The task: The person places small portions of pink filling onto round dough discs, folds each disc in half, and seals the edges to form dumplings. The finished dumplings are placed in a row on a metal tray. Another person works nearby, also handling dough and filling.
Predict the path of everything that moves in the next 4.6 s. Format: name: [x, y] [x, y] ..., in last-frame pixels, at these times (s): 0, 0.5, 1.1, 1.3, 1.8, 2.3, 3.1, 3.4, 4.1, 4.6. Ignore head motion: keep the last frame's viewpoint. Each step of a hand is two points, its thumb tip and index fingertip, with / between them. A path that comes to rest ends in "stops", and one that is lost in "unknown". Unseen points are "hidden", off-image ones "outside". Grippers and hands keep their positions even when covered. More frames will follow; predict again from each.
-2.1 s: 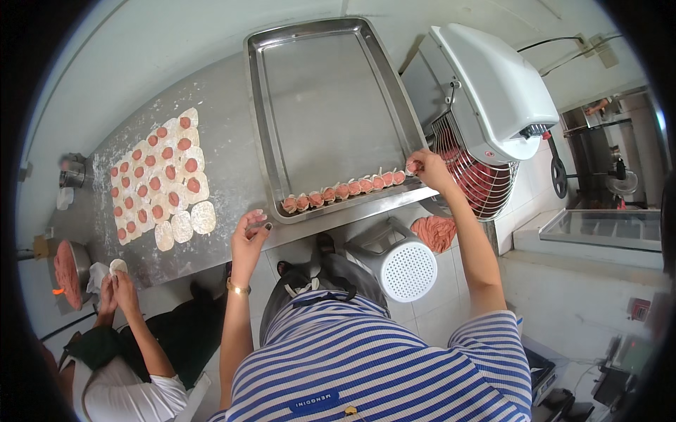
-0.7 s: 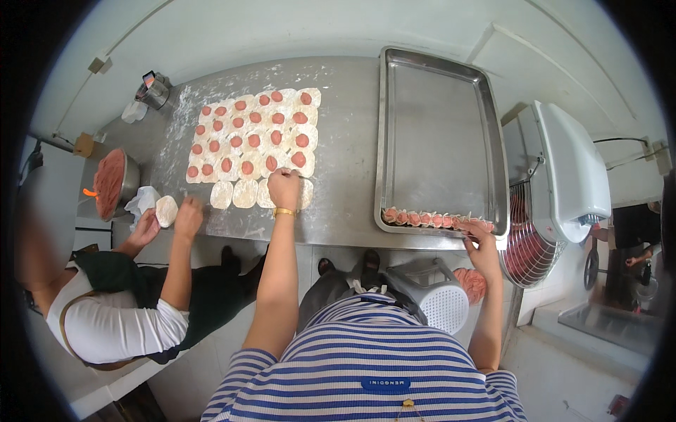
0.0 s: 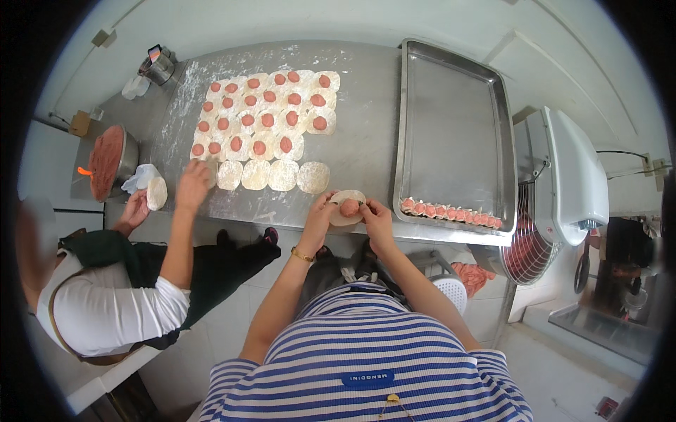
dough disc with pink filling: [349, 207] [347, 209] [352, 208] [350, 213] [354, 217] [356, 217] [353, 218] [354, 219] [353, 218] [447, 210]
left hand: [334, 204]/[340, 192] [340, 214]/[342, 202] [343, 217]/[338, 207] [342, 224]/[340, 215] [349, 226]/[344, 214] [352, 226]/[346, 219] [352, 226]/[349, 215] [349, 225]/[348, 214] [348, 225]/[347, 215] [324, 226]/[325, 215]
right hand: [360, 204]/[355, 202] [357, 216]/[355, 205] [361, 220]/[362, 206] [361, 223]/[360, 208] [363, 219]/[358, 208] [366, 217]/[361, 210] [365, 221]/[358, 210] [366, 223]/[360, 209] [361, 222]/[355, 210] [440, 220]/[442, 199]

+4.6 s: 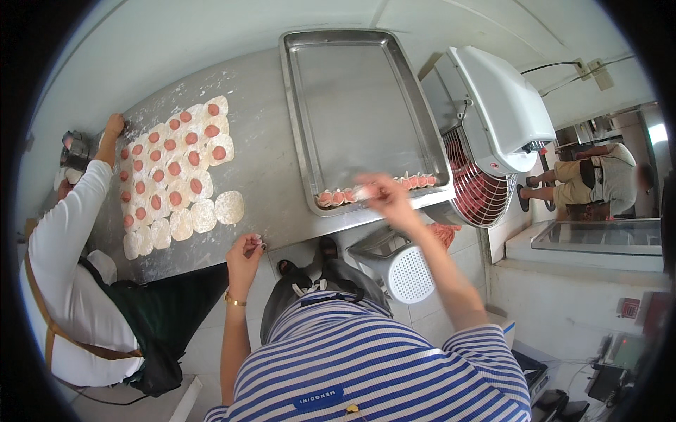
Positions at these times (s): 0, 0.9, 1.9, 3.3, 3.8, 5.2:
dough disc with pink filling: [362, 192] [435, 177] [435, 179] [437, 183] hidden [433, 180]
dough disc with pink filling: [129, 222] [129, 222] [129, 222] [129, 222] [129, 222] [234, 218]
left hand: [260, 248]/[256, 237] [279, 253]/[277, 242] [276, 248]/[276, 238] [276, 246]/[273, 234] [157, 244]/[155, 242] [217, 223]/[226, 211]
right hand: [365, 203]/[359, 181] [436, 180]/[434, 178] [443, 189]/[426, 179] [445, 200]/[424, 177] [441, 192]/[425, 163] [256, 218]/[251, 213]

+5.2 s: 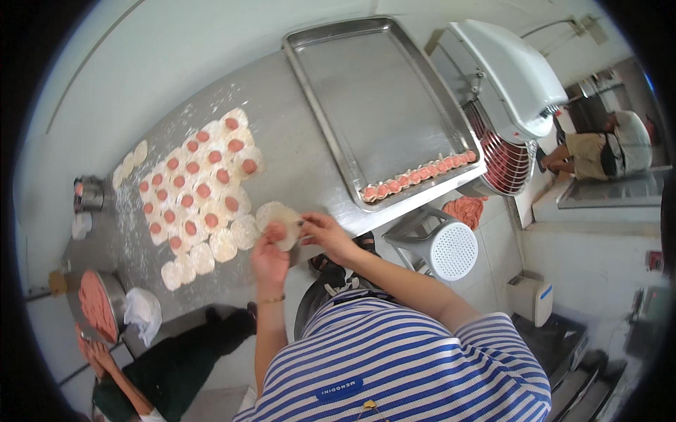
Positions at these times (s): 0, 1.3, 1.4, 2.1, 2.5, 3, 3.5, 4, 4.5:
dough disc with pink filling: [277, 229] [286, 244] [285, 244] [282, 245] [286, 242] [314, 230] [314, 234] [311, 232] [323, 237]
left hand: [261, 237]/[268, 223] [280, 243]/[280, 233] [279, 244]/[279, 235] [275, 245]/[276, 237] [279, 242]/[281, 234] [296, 235]/[299, 219] [303, 242]/[304, 229] [308, 242]/[303, 237] [316, 247]/[313, 242]
right hand: [302, 225]/[294, 221] [458, 180]/[439, 156] [462, 177]/[442, 154] [468, 176]/[449, 153] [473, 176]/[455, 151] [332, 229]/[322, 214] [330, 234]/[322, 223] [326, 239]/[323, 228] [337, 243]/[328, 230]

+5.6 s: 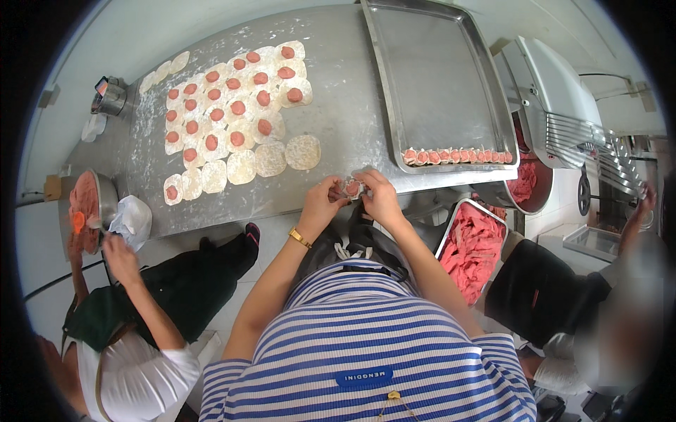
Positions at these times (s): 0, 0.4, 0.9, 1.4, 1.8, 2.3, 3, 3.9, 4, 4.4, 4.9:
dough disc with pink filling: [352, 189] [354, 189] [356, 185] [354, 185] [350, 188] [407, 137] [401, 147] [343, 174] stops
left hand: [349, 199]/[342, 187] [350, 196]/[344, 188] [353, 193]/[347, 185] [352, 194]/[345, 187] [347, 197]/[344, 187] [363, 188]/[361, 180] [384, 182]/[383, 171] [345, 181]/[341, 166] stops
right hand: [367, 191]/[355, 180] [363, 191]/[353, 178] [365, 185]/[355, 172] [365, 187]/[355, 176] [358, 190]/[351, 179] [414, 140]/[406, 128] [412, 146]/[398, 139] [418, 156]/[399, 141] [417, 159]/[399, 147] [413, 159]/[406, 156] [411, 159]/[404, 158]

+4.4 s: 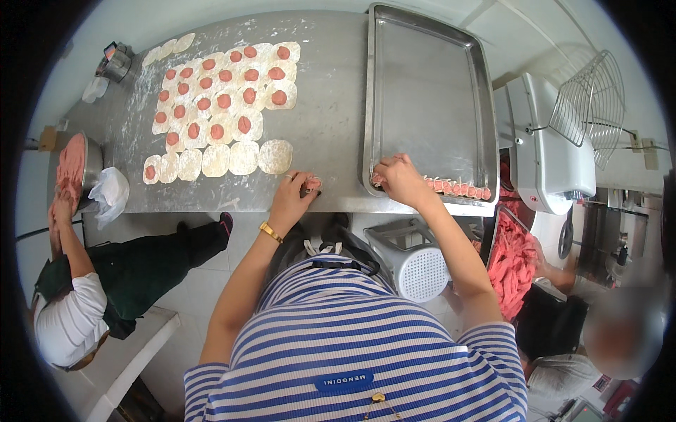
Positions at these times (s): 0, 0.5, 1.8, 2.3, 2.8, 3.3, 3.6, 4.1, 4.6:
right hand: [386, 180]/[380, 176] [384, 181]/[376, 178] [397, 185]/[375, 178] [390, 181]/[376, 177] [399, 177]/[381, 168] [340, 192]/[331, 173] [324, 191]/[316, 178] [326, 193]/[318, 176] [328, 187]/[322, 173]

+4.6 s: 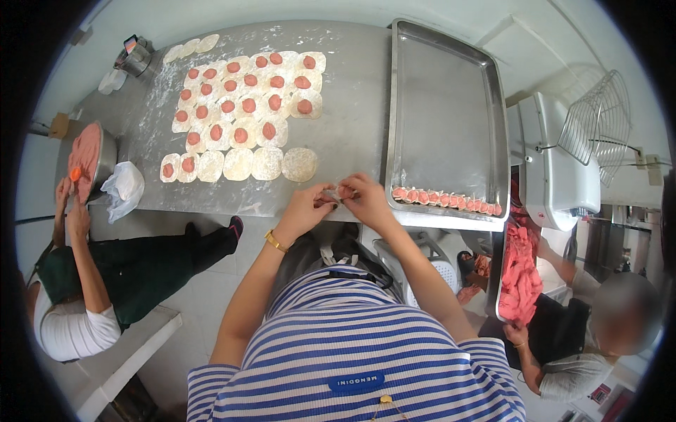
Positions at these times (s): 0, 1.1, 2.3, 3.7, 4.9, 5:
dough disc with pink filling: [344, 192] [400, 181] hidden [402, 183] stops
dough disc with pink filling: [193, 138] [193, 138] [188, 133] [335, 196] [340, 208] [340, 205]
left hand: [331, 203]/[332, 189] [345, 215]/[349, 199] [188, 136]/[188, 133] [323, 198]/[323, 195] [335, 214]/[332, 203] [336, 214]/[334, 203]
right hand: [349, 197]/[344, 183] [408, 184]/[397, 173] [409, 205]/[399, 181] [343, 205]/[346, 194] [352, 209]/[345, 197] [353, 208]/[346, 196]

